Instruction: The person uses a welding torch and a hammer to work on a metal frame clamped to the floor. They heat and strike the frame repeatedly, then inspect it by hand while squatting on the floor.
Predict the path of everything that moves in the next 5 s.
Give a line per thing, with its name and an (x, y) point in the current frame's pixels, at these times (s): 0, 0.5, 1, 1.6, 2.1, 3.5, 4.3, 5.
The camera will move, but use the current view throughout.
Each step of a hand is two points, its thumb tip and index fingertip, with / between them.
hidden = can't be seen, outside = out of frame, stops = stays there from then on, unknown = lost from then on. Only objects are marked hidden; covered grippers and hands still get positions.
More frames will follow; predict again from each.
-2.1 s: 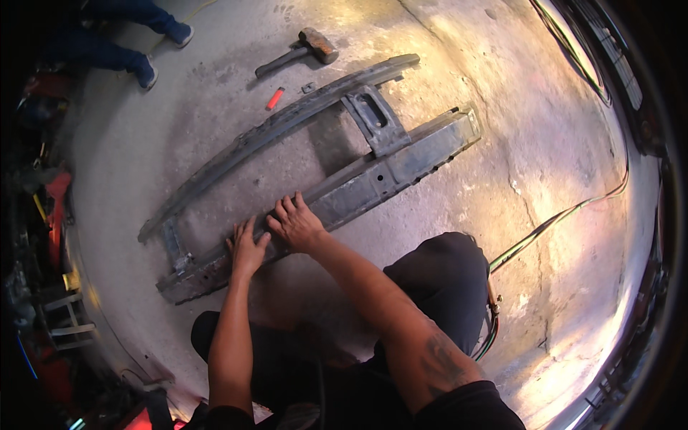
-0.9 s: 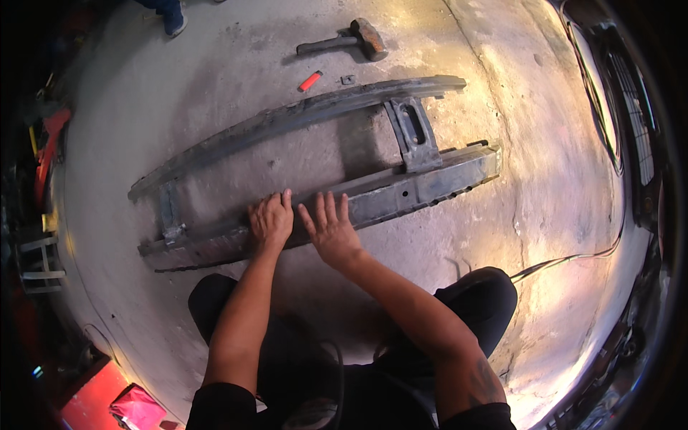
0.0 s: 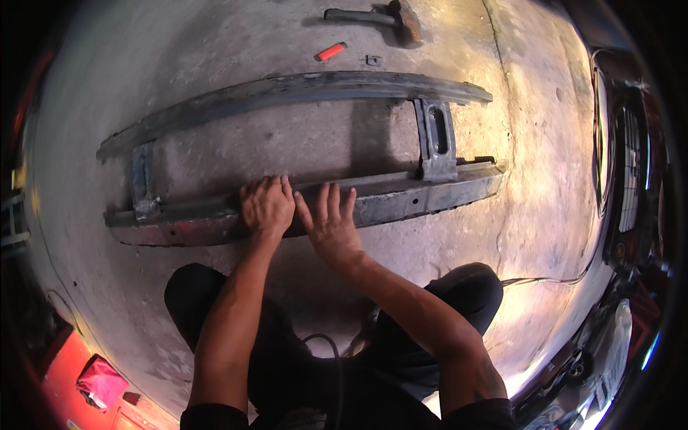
right hand: (313, 224)/(299, 192) (324, 233)/(312, 198) (325, 210)/(309, 180) (325, 211)/(308, 180) (322, 214)/(304, 183) (309, 212)/(293, 182) (305, 215)/(294, 183) (308, 231)/(304, 181)

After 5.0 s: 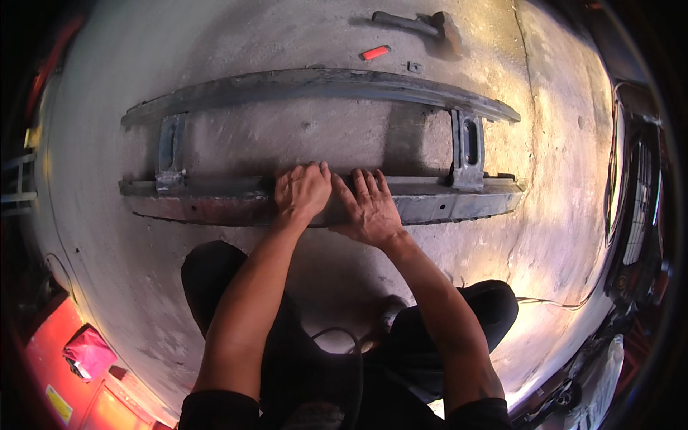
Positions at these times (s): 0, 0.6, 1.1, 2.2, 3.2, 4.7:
left hand: (325, 165)/(314, 178) (328, 166)/(321, 181) (328, 167)/(321, 180) (317, 164)/(304, 174) (312, 163)/(297, 172) (312, 159)/(298, 158)
right hand: (334, 224)/(338, 174) (349, 181)/(353, 179) (351, 183)/(356, 183) (327, 184)/(338, 189) (327, 181)/(332, 177) (326, 199)/(326, 175)

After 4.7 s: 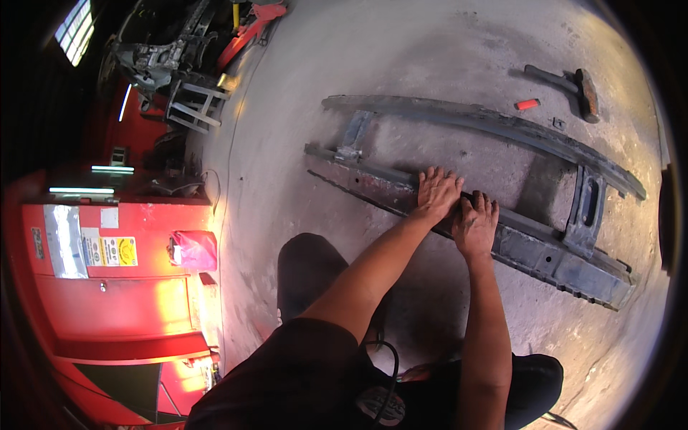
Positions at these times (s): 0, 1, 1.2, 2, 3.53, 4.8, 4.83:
left hand: (460, 181)/(450, 178) (344, 262)/(339, 248) (354, 266)/(345, 255) (352, 271)/(354, 271) (200, 233)/(206, 237) (205, 105)/(209, 108) (204, 102)/(208, 105)
right hand: (458, 216)/(466, 197) (462, 221)/(477, 188) (465, 224)/(479, 190) (400, 237)/(418, 211) (327, 305)/(332, 299) (232, 36)/(234, 40) (237, 37)/(239, 41)

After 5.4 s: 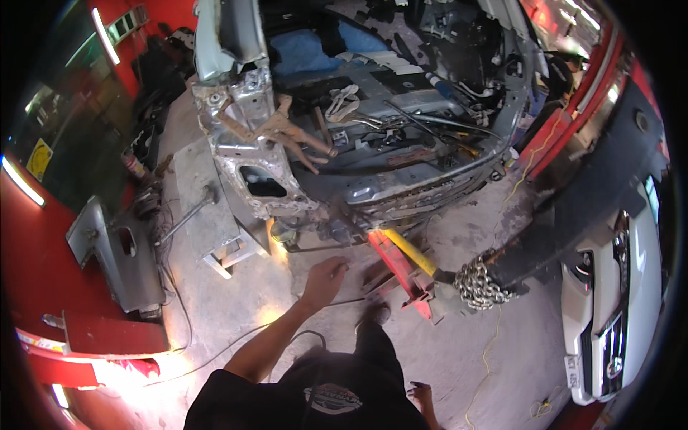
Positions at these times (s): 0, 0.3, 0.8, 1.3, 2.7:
left hand: (343, 268)/(346, 262) (344, 236)/(343, 227) (364, 217)/(363, 213) (375, 205)/(373, 202) (383, 193)/(377, 191)
right hand: (411, 390)/(408, 383) (441, 307)/(436, 304) (405, 219)/(403, 200) (387, 208)/(387, 192) (393, 208)/(385, 192)

